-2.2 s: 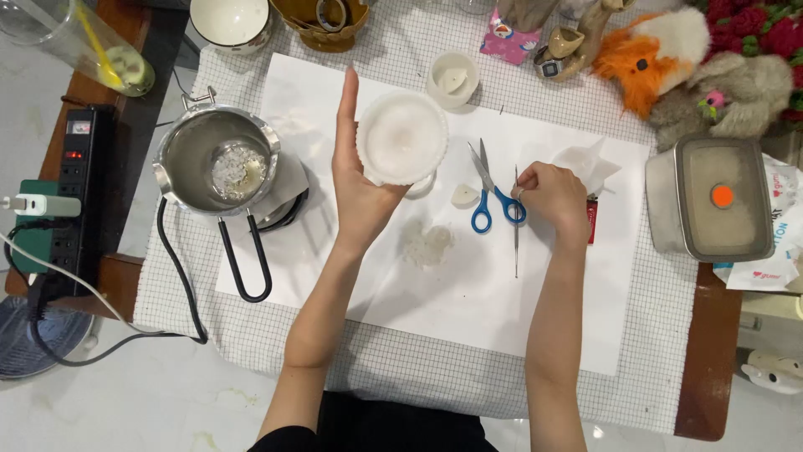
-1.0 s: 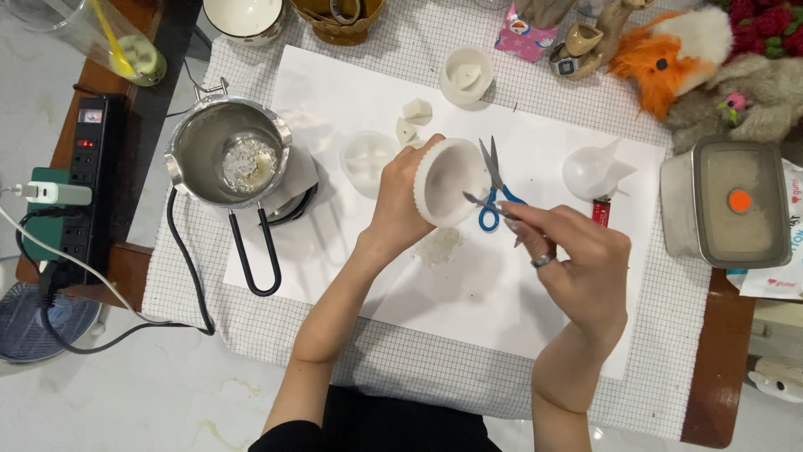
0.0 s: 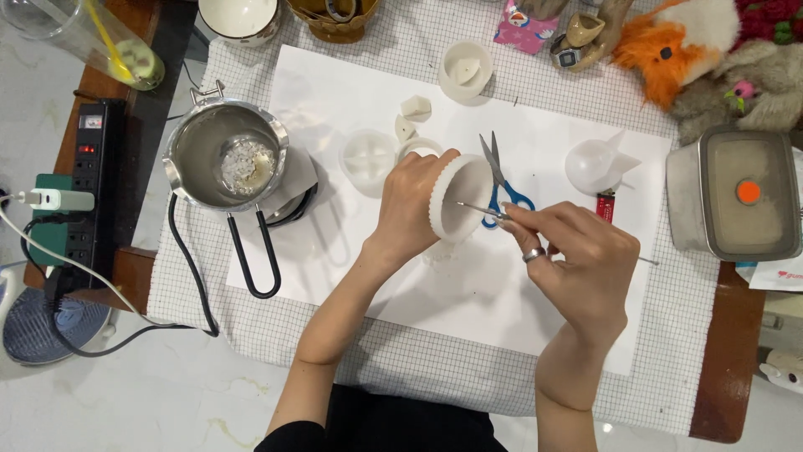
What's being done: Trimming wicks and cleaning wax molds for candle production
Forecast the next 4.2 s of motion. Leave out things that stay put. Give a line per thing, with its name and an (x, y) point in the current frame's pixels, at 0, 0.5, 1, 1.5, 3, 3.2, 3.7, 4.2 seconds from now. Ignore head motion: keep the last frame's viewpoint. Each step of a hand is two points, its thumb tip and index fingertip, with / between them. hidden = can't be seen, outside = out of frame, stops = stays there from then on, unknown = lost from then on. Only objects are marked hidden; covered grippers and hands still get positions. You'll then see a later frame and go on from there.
round white ribbed mold: (460, 197) (484, 204) (502, 213) (536, 177) hidden hidden (541, 167) (541, 167)
thin metal carving tool: (547, 230) (537, 192) (551, 187) (582, 170) (563, 177) (563, 178) (529, 184) (525, 194)
left hand: (460, 195)/(456, 188) (463, 212)/(474, 196) (482, 217)/(495, 204) (446, 252)/(456, 207) (425, 218)/(424, 211) (421, 228)/(420, 205) (421, 226)/(417, 211) (428, 219)/(428, 207)
right hand: (507, 214)/(509, 211) (495, 178)/(497, 158) (509, 189)/(512, 172) (553, 165)/(552, 155) (526, 168)/(531, 151) (525, 169)/(529, 153) (508, 185)/(512, 179) (492, 192)/(509, 181)

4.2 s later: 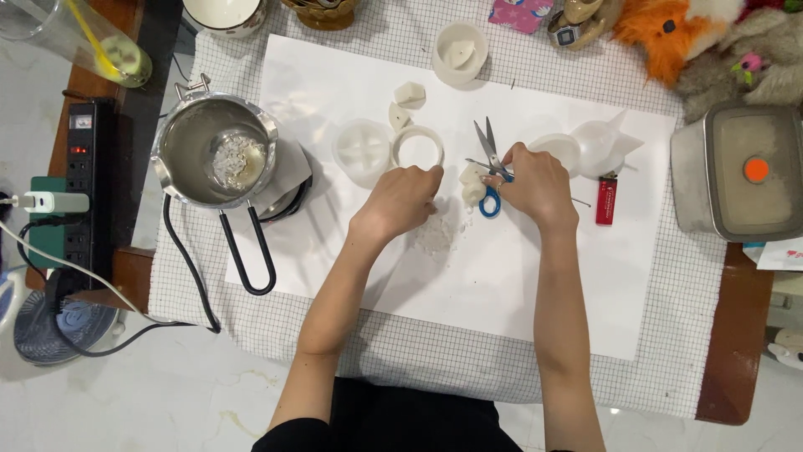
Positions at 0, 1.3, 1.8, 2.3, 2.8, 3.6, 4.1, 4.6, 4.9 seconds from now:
thin metal carving tool: (524, 181) (531, 175) (604, 159) (573, 158) (575, 166) (581, 168) (585, 168) (581, 174) (577, 174)
blue-handled scissors: (496, 169) (504, 212) (577, 194) (543, 198) (541, 211) (540, 209) (541, 214) (533, 222) (528, 227)
small translucent white mold piece: hidden (419, 224) (257, 244) (329, 233) (395, 222) hidden hidden hidden hidden
left hand: (426, 209)/(425, 197) (410, 214)/(420, 207) (265, 223)/(265, 234) (307, 243)/(277, 262) (397, 231)/(393, 215) (223, 249)/(277, 203) (211, 257)/(261, 208) (225, 234)/(290, 189) (208, 249)/(263, 208)
right hand: (491, 179)/(508, 167) (520, 196)/(528, 199) (584, 172)/(595, 177) (555, 173)/(565, 175) (556, 178)/(568, 183) (558, 176)/(566, 180) (563, 179)/(574, 182) (561, 182)/(571, 186) (558, 184)/(567, 186)

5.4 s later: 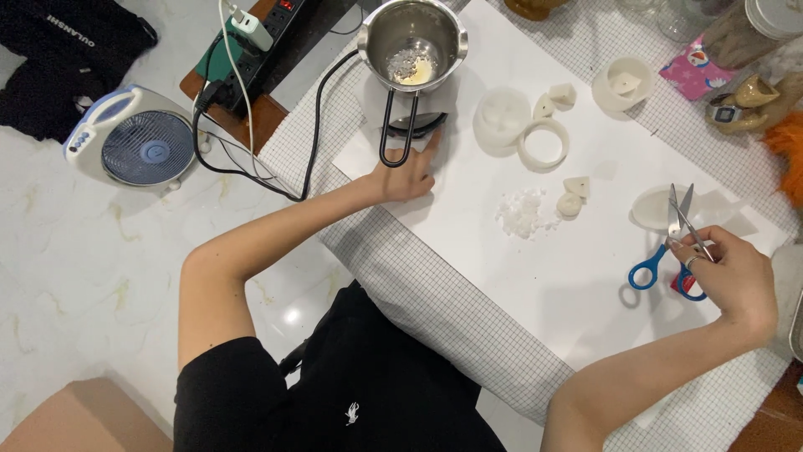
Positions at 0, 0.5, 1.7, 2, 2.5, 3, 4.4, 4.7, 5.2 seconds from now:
thin metal carving tool: (701, 245) (709, 248) (649, 238) (689, 205) (614, 196) (646, 197) (682, 212) (687, 217) (689, 231)
blue-handled scissors: (671, 245) (684, 247) (651, 232) (673, 198) stops
small translucent white mold piece: hidden hidden (609, 169) (607, 136) hidden hidden (627, 153) (626, 163) (630, 163)
left hand: (427, 172)/(439, 128) (453, 179)/(463, 157) (635, 155)/(679, 134) (632, 113)/(657, 109) (631, 117)/(656, 117) (641, 128)/(678, 142) (636, 187)/(659, 139) (640, 185)/(672, 150) (640, 195)/(671, 138)
right hand: (676, 245)/(683, 253) (682, 246)/(690, 257) (632, 245)/(627, 246) (667, 204)/(659, 198) (580, 174)/(592, 181) (607, 178)/(622, 178) (650, 192)/(657, 192) (656, 198)/(659, 196) (655, 206)/(659, 201)

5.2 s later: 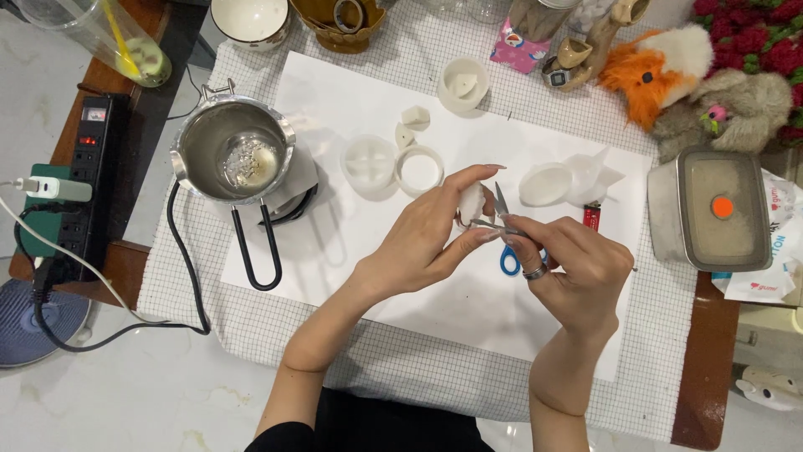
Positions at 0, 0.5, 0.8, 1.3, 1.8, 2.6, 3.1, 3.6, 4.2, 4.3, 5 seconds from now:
thin metal carving tool: (546, 244) (551, 246) (550, 250) (543, 256) (544, 258) (541, 253) (533, 256) (538, 257) (551, 263) stops
small translucent white mold piece: (470, 203) (473, 214) (469, 212) (468, 219) (465, 226) (455, 233) (453, 210) (459, 228) (453, 234) (451, 234) (444, 214)
left hand: (492, 229)/(493, 169) (497, 232)/(492, 190) (495, 231)/(490, 194) (501, 247)/(489, 204) (497, 249)/(480, 218) (486, 236)/(474, 227) (493, 249)/(466, 201) (493, 254)/(478, 217) (493, 254)/(474, 228) (494, 252)/(473, 230) (499, 251)/(466, 208)
right hand: (510, 230)/(512, 223) (511, 232)/(514, 227) (510, 232)/(512, 227) (501, 245)/(502, 238) (500, 245)/(502, 238) (497, 240)/(497, 234) (491, 246)/(494, 241) (496, 244)/(498, 242) (498, 245)/(504, 238) (498, 244)/(505, 236) (503, 240)/(509, 234)

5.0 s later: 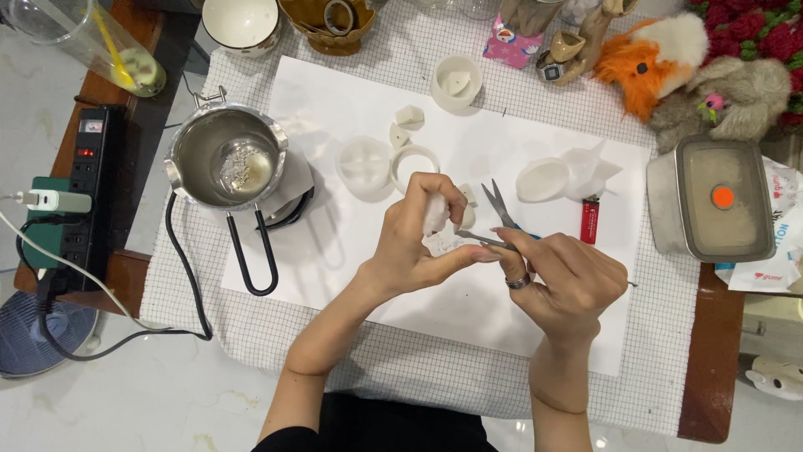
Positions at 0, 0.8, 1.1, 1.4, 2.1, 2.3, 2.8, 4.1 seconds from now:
thin metal carving tool: (542, 257) (548, 258) (561, 251) (567, 253) (530, 266) (530, 266) (539, 248) (530, 248)
small translucent white mold piece: (434, 215) (447, 246) (450, 232) (444, 225) (453, 235) (456, 238) (458, 228) (451, 232)
left hand: (491, 250)/(457, 208) (488, 240)/(478, 233) (488, 227)/(478, 215) (486, 221)/(480, 202) (498, 276)/(469, 226) (497, 277)/(472, 229) (490, 246)/(487, 213) (491, 247)/(468, 221)
right hand: (494, 239)/(501, 233) (495, 238)/(499, 232) (504, 227)/(510, 220) (515, 229)/(521, 226) (485, 263)/(490, 253) (494, 263)/(493, 256) (503, 239)/(501, 232) (493, 240)/(490, 232)

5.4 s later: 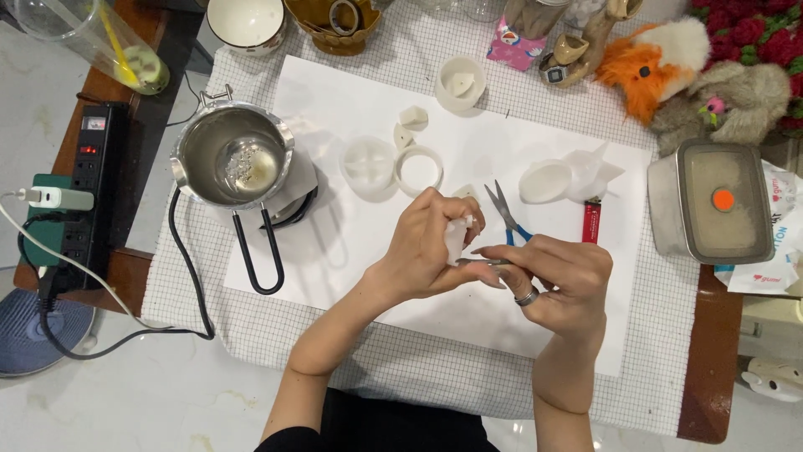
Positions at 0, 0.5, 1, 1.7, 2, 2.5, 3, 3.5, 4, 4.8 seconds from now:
thin metal carving tool: (527, 264) (528, 246) (527, 244) (529, 237) (531, 242) (542, 242) (538, 234) (518, 231) (520, 226) (543, 232)
small translucent white mold piece: (455, 239) (452, 244) (451, 213) (450, 210) (452, 209) (459, 215) (449, 209) (442, 209) (439, 202) (467, 200)
left hand: (501, 279)/(472, 227) (493, 250)/(465, 229) (449, 205)/(475, 208) (502, 249)/(463, 204) (495, 233)/(466, 203) (497, 231)/(469, 208) (489, 218)/(459, 206) (482, 208)/(454, 197) (479, 205)/(448, 191) (492, 215)/(494, 169)
right hand: (492, 260)/(488, 253) (493, 239)/(491, 233) (493, 235)/(491, 229) (496, 227)/(493, 222) (492, 232)/(491, 230) (501, 229)/(504, 227) (493, 218)/(499, 217) (485, 211)/(491, 212) (484, 209)/(491, 209) (499, 217)/(501, 213)

